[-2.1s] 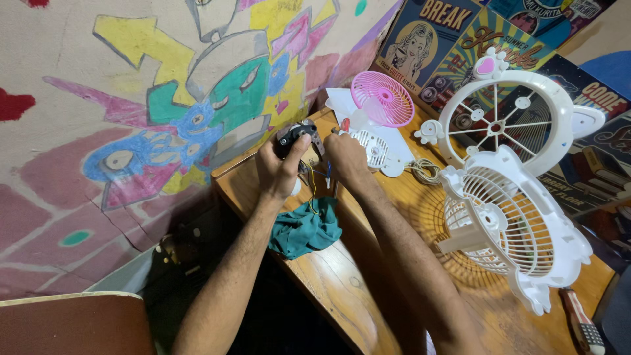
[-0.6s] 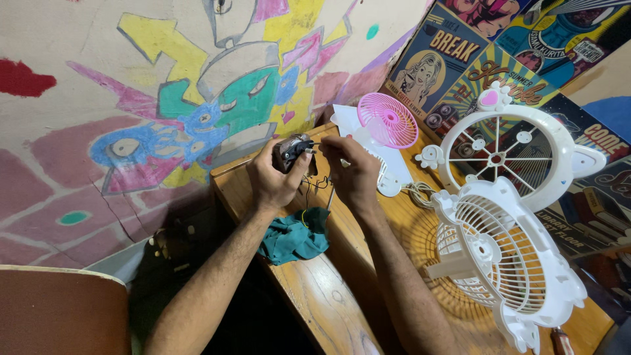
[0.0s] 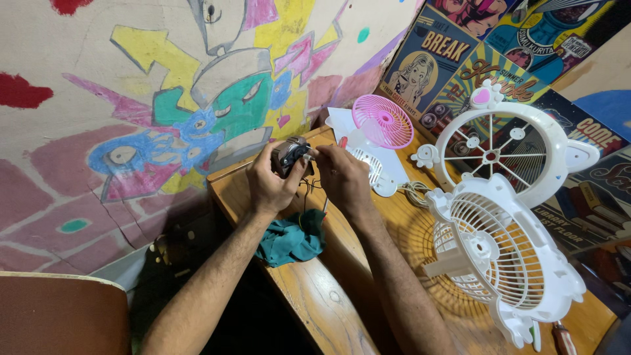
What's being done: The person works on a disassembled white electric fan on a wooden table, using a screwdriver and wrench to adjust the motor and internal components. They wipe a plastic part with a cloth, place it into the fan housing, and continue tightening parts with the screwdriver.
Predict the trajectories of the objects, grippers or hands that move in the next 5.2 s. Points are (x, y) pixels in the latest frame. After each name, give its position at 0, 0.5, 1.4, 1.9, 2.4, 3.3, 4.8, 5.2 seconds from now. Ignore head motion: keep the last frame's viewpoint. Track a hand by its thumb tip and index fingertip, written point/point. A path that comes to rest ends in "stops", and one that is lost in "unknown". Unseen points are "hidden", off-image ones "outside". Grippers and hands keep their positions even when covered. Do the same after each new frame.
right hand: (315, 153)/(318, 149) (320, 143)/(325, 163) (322, 139)/(322, 162) (318, 143)/(322, 169) (320, 144)/(323, 164) (319, 148)/(323, 170) (318, 151)/(323, 161) (338, 145)/(339, 168)

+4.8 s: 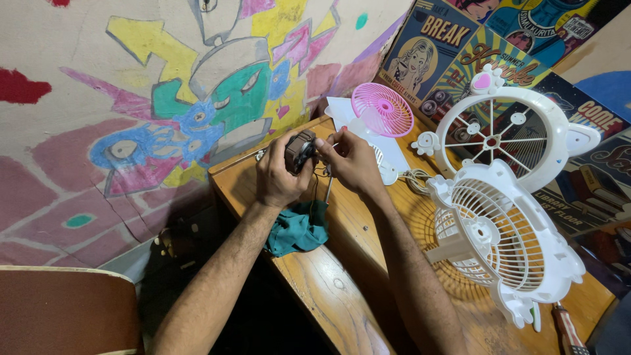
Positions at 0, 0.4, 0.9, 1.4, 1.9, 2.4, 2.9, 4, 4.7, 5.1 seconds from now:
small black fan motor with wires: (300, 150) (300, 151) (296, 150) (295, 150) (293, 149) (292, 148) (293, 148) (292, 148) (309, 144) (316, 151)
long red-handled screwdriver: (330, 182) (330, 182) (330, 171) (328, 170) (327, 167) (333, 167) (330, 167) (340, 149) (422, 105) (450, 112)
left hand: (309, 157)/(294, 131) (309, 158)/(292, 132) (307, 156)/(287, 131) (306, 156)/(287, 131) (306, 153)/(286, 131) (305, 153)/(285, 132) (305, 153)/(286, 132) (306, 152)/(285, 133) (324, 146)/(310, 138) (329, 152)/(319, 147)
right hand: (321, 142)/(327, 152) (341, 135)/(343, 158) (329, 181)/(339, 183) (326, 174)/(337, 183) (330, 173)/(333, 175) (333, 170)/(335, 172) (327, 178)/(333, 182) (350, 156)/(342, 163) (385, 126)/(389, 125) (406, 124)/(439, 98)

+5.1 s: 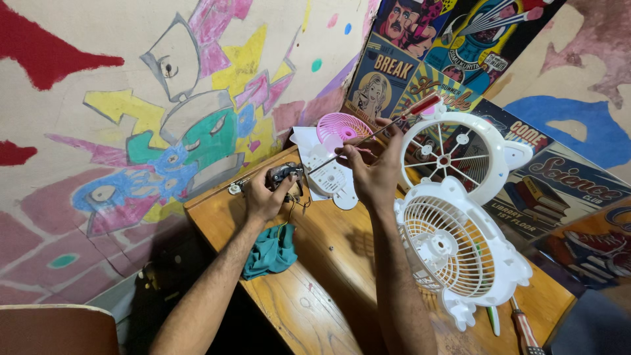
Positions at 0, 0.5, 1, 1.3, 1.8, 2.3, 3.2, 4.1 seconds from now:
long red-handled screwdriver: (370, 137) (357, 139) (355, 140) (354, 142) (360, 153) (359, 162) (359, 145) (357, 151)
right hand: (351, 148)/(375, 124) (336, 147)/(358, 129) (335, 146)/(356, 129) (332, 146)/(356, 127) (342, 140)/(399, 115) (354, 139)/(412, 129) (393, 131)/(409, 110) (376, 146)/(385, 134)

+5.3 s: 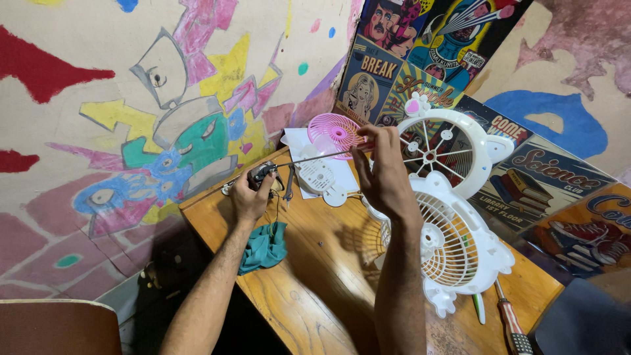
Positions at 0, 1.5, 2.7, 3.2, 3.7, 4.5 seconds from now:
right hand: (353, 150)/(361, 135) (350, 157)/(365, 151) (348, 163)/(354, 151) (356, 147)/(372, 162) (343, 158)/(365, 160) (345, 157)/(362, 158)

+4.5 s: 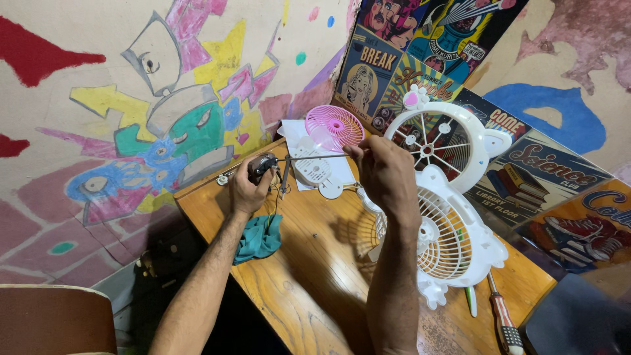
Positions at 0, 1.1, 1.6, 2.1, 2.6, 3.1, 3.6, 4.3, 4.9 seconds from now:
right hand: (345, 149)/(362, 150) (350, 158)/(363, 145) (352, 148)/(372, 156) (349, 152)/(371, 157) (344, 156)/(359, 149) (345, 161)/(360, 144) (350, 154)/(372, 160) (344, 160)/(363, 160) (344, 159)/(352, 155)

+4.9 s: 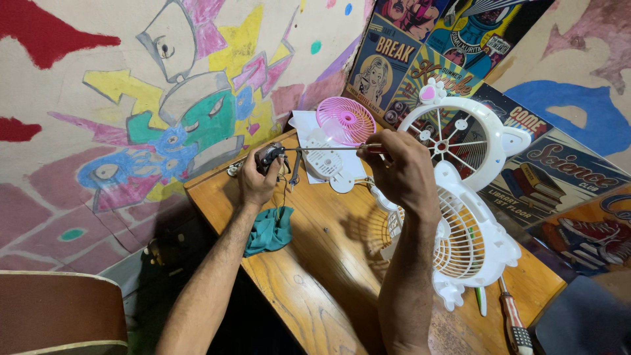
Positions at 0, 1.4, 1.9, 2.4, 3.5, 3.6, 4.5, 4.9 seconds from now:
small black fan motor with wires: (270, 158) (272, 153) (251, 149) (259, 155) (341, 193) (354, 198) (462, 229) (454, 234)
long red-handled screwdriver: (343, 149) (351, 140) (319, 160) (324, 203) (303, 199) stops
left hand: (280, 158)/(269, 150) (280, 156)/(267, 142) (259, 151)/(255, 139) (269, 155)/(267, 146) (353, 195)/(354, 193) (368, 196)/(370, 195) (469, 226)/(455, 214) (455, 237)/(445, 223)
right hand: (358, 150)/(368, 147) (368, 139)/(375, 137) (332, 163)/(340, 163) (325, 203)/(334, 203) (348, 238)/(351, 237) (373, 243)/(374, 244) (480, 258)/(473, 208) (455, 252)/(457, 212)

